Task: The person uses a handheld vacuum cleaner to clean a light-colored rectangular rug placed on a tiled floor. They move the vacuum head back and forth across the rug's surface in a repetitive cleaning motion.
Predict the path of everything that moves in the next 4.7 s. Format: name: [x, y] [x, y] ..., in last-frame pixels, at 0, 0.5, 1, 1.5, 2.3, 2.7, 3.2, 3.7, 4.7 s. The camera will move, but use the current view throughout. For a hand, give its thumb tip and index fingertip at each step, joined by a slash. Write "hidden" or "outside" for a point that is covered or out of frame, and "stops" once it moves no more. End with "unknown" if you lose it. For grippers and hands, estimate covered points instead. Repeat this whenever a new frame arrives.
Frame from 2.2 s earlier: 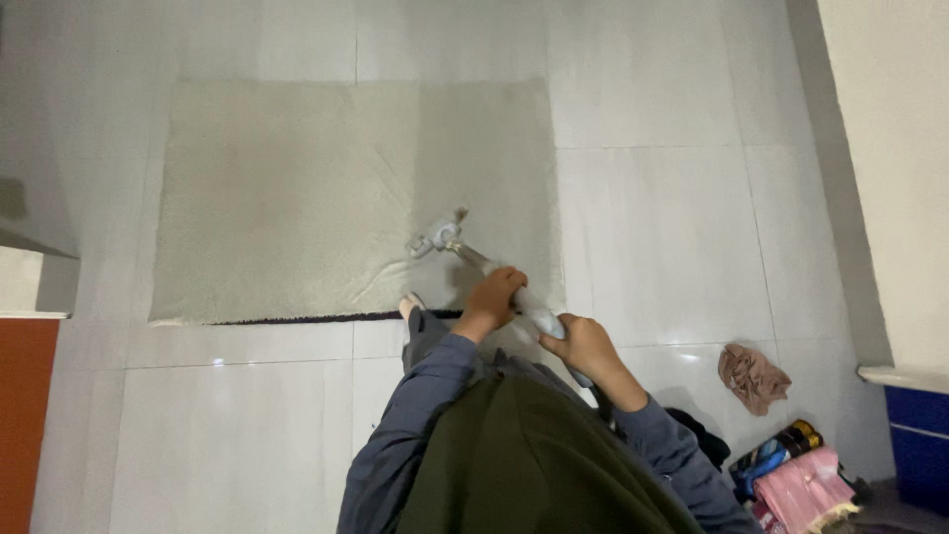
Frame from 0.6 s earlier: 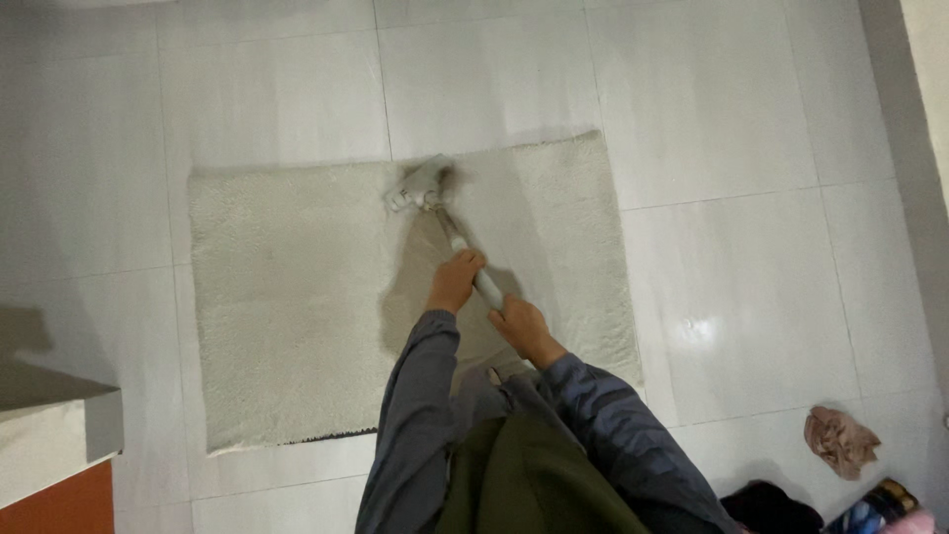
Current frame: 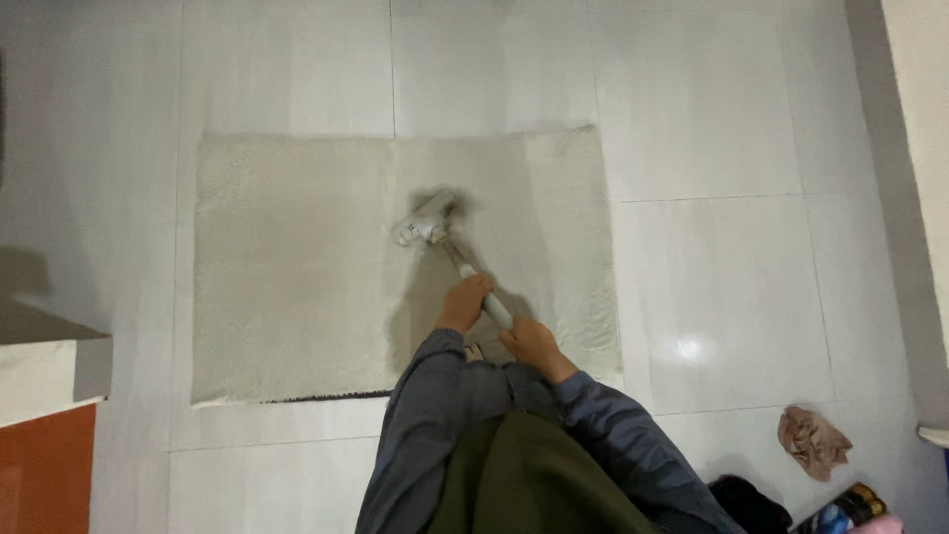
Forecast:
grey stick vacuum cleaner: [469, 273] [483, 339] [484, 367] [461, 374] [423, 414] [430, 439] [439, 479] [440, 463] [423, 459]
left hand: [479, 300]/[489, 287] [501, 365]/[510, 353] [500, 398]/[511, 385] [486, 409]/[493, 396] [439, 460]/[449, 438] [442, 484]/[455, 466] [452, 511]/[471, 502] [450, 492]/[462, 485] [446, 490]/[459, 479]
right hand: [502, 331]/[515, 330] [528, 399]/[541, 395] [534, 432]/[551, 424] [510, 457]/[527, 446] [455, 491]/[475, 486] [466, 517]/[488, 512] outside outside/[495, 524] outside/[492, 528]

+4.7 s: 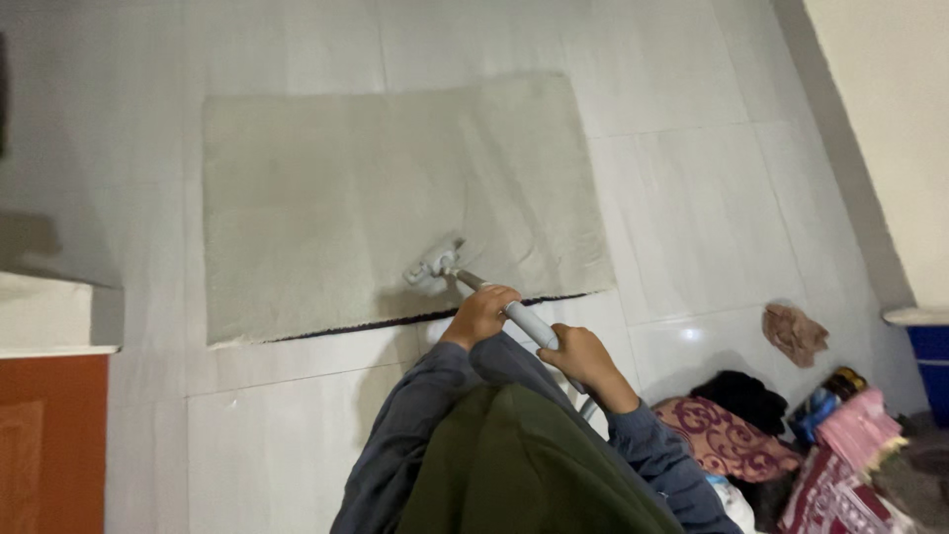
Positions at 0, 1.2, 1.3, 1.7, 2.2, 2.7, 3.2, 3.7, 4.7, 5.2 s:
grey stick vacuum cleaner: [485, 288] [433, 77] [432, 78] [436, 99] [454, 165] [442, 137] [434, 153] [442, 191] [415, 195] [453, 232]
left hand: [507, 314]/[518, 299] [448, 108]/[455, 90] [449, 110]/[451, 91] [455, 131]/[456, 113] [477, 197]/[481, 182] [467, 165]/[474, 156] [455, 182]/[459, 171] [467, 216]/[468, 209] [434, 223]/[439, 216] [486, 261]/[485, 251]
right hand: [541, 355]/[551, 341] [473, 124]/[481, 117] [467, 121]/[477, 116] [471, 139]/[481, 140] [496, 205]/[507, 197] [485, 178]/[496, 172] [470, 195]/[478, 185] [484, 236]/[491, 223] [451, 246]/[459, 225] [501, 277]/[508, 265]

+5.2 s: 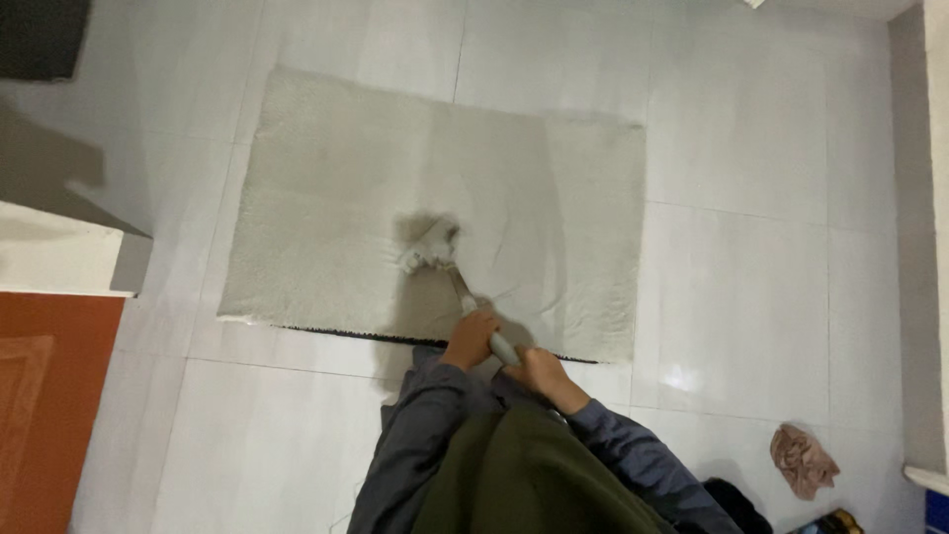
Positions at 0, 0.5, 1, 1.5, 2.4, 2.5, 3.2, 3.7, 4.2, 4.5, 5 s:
grey stick vacuum cleaner: [469, 303] [494, 339] [492, 319] [461, 306] [457, 378] [453, 377] [438, 356] [496, 375] [540, 395] [541, 401] [493, 369]
left hand: [495, 341]/[497, 329] [522, 366]/[524, 358] [524, 341]/[530, 335] [485, 338]/[493, 328] [482, 407]/[490, 397] [479, 408]/[488, 395] [459, 375]/[467, 364] [526, 393]/[529, 378] [569, 410]/[574, 393] [570, 416]/[575, 397] [532, 386]/[539, 377]
right hand: [506, 369]/[517, 355] [550, 392]/[553, 374] [555, 383]/[562, 365] [507, 367]/[522, 355] [498, 447]/[519, 436] [501, 448]/[518, 436] [490, 414]/[499, 393] [565, 426]/[565, 396] [610, 447]/[614, 424] [623, 461]/[621, 439] [580, 427]/[578, 409]

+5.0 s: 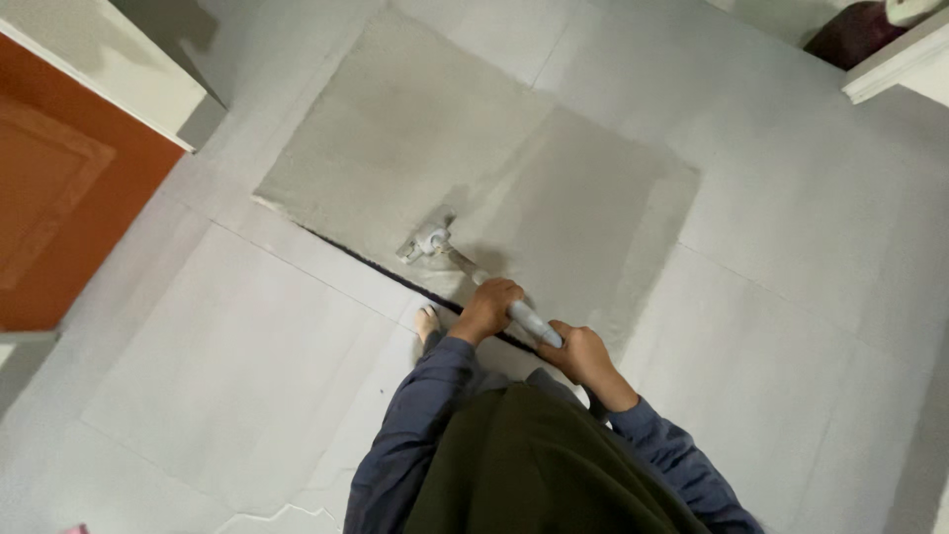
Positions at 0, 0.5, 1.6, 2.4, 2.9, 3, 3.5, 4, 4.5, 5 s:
grey stick vacuum cleaner: [480, 276] [470, 205] [527, 85] [508, 125] [471, 175] [465, 184] [461, 204] [471, 151] [456, 201] [446, 256]
left hand: [509, 313]/[518, 304] [496, 240]/[507, 229] [532, 122]/[542, 117] [509, 161]/[519, 154] [473, 207]/[484, 203] [466, 217]/[479, 210] [463, 237]/[478, 231] [472, 182]/[483, 179] [456, 239]/[468, 231] [449, 298]/[462, 289]
right hand: [538, 346]/[543, 334] [513, 270]/[526, 256] [536, 141]/[551, 138] [514, 183]/[527, 176] [470, 239]/[486, 237] [463, 248]/[480, 247] [466, 272]/[483, 275] [471, 221]/[488, 221] [458, 273]/[474, 265] [463, 331]/[474, 322]

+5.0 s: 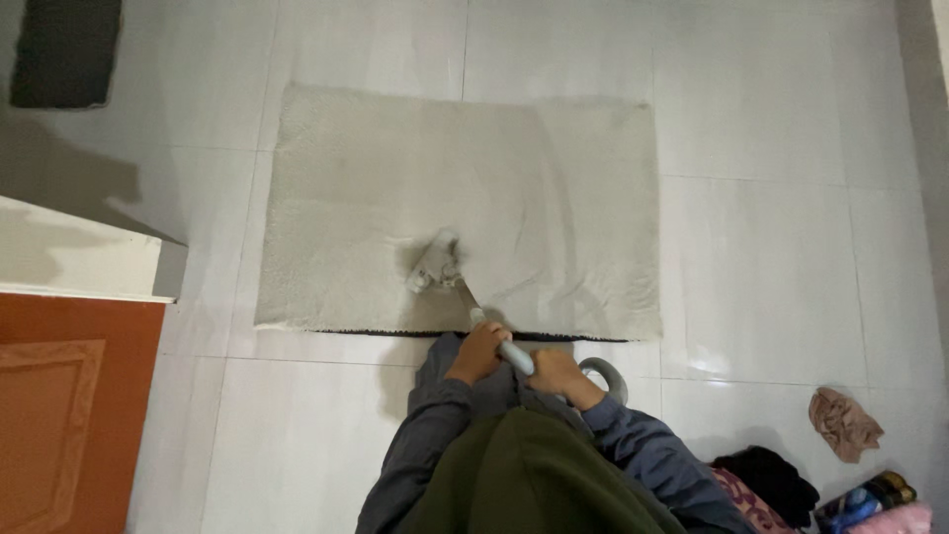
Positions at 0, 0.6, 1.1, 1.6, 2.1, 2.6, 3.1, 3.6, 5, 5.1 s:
grey stick vacuum cleaner: [477, 316] [496, 293] [504, 319] [519, 344] [522, 346] [502, 332] [522, 338] [509, 327] [461, 136] [453, 117]
left hand: [498, 354]/[507, 340] [524, 327]/[533, 312] [534, 348]/[539, 336] [549, 367]/[552, 357] [550, 368]/[560, 355] [530, 347]/[537, 340] [550, 362]/[557, 351] [539, 348]/[546, 333] [485, 165]/[494, 151] [476, 148]/[484, 136]
right hand: [529, 381]/[533, 366] [553, 356]/[559, 341] [556, 380]/[560, 365] [585, 401]/[590, 391] [596, 401]/[599, 386] [564, 384]/[567, 367] [585, 397]/[592, 381] [575, 382]/[584, 363] [513, 181]/[524, 172] [503, 165]/[516, 152]

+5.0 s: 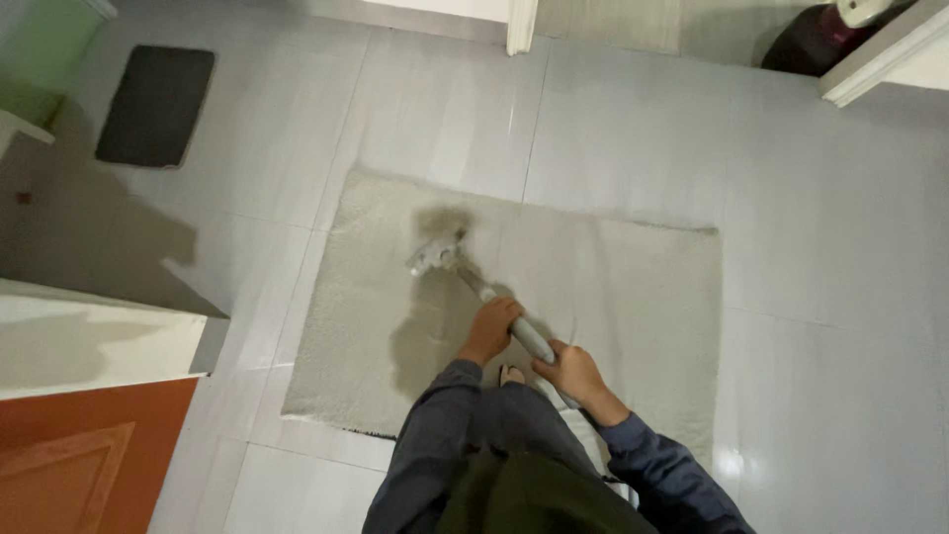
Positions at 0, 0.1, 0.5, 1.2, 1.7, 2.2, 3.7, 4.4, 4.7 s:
grey stick vacuum cleaner: [488, 295] [482, 271] [477, 237] [487, 245] [475, 255] [472, 308] [474, 341] [475, 390] [463, 414]
left hand: [509, 324]/[520, 314] [502, 301]/[513, 293] [484, 270]/[496, 258] [508, 279]/[515, 265] [486, 292]/[494, 275] [487, 343]/[495, 331] [497, 375]/[502, 356] [498, 422]/[505, 409] [478, 461]/[486, 438]
right hand: [534, 363]/[548, 348] [526, 340]/[543, 321] [502, 296]/[518, 298] [519, 307]/[534, 312] [498, 316]/[511, 315] [501, 374]/[519, 375] [509, 402]/[520, 390] [501, 465]/[511, 452] [491, 484]/[511, 476]

